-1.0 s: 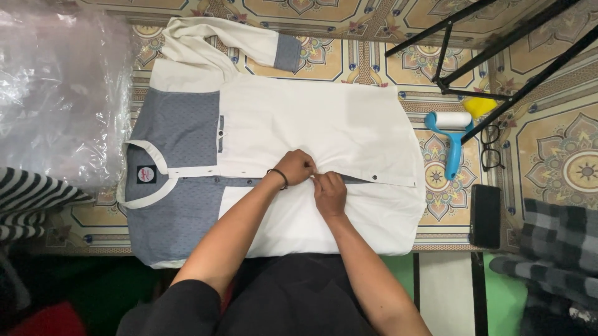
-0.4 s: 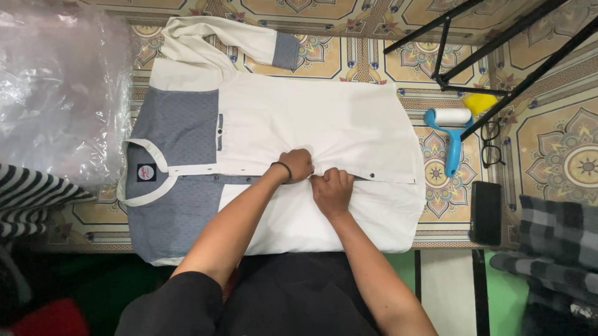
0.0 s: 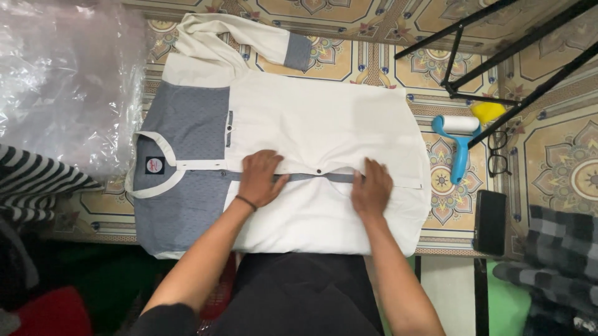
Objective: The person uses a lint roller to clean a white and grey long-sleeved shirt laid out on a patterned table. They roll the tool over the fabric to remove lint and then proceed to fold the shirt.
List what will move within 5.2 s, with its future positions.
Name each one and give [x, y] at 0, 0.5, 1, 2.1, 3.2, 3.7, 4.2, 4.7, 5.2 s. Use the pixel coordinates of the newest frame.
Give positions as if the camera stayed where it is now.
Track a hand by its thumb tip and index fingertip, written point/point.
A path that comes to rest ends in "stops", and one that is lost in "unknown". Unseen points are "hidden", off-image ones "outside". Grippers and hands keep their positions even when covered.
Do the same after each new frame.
left hand: [287, 175]/[283, 158] [267, 181]/[267, 163] [281, 168]/[280, 167] [284, 171]/[282, 168] [285, 186]/[281, 173] [272, 192]/[269, 184] [277, 169]/[278, 168] [280, 163]/[282, 166] [280, 165]/[283, 168]
right hand: [357, 172]/[367, 160] [375, 185]/[392, 167] [283, 181]/[289, 178] [297, 182]/[297, 182] [477, 229]/[515, 228] [457, 231]/[496, 230] [294, 192]/[296, 188] [282, 176]/[286, 174] [283, 176]/[286, 175]

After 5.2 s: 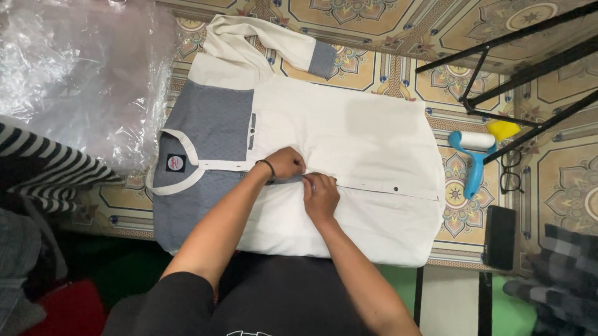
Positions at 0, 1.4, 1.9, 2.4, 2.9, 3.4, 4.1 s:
left hand: [303, 169]/[305, 172] [306, 170]/[308, 173] [301, 170]/[302, 162] [303, 172]/[308, 164] [304, 172]/[311, 165] [302, 170]/[307, 163] [300, 162]/[302, 151]
right hand: [305, 180]/[308, 179] [305, 174]/[307, 179] [307, 175]/[309, 179] [306, 173]/[308, 179] [309, 174]/[311, 182] [305, 179]/[307, 180] [318, 177]/[325, 171]

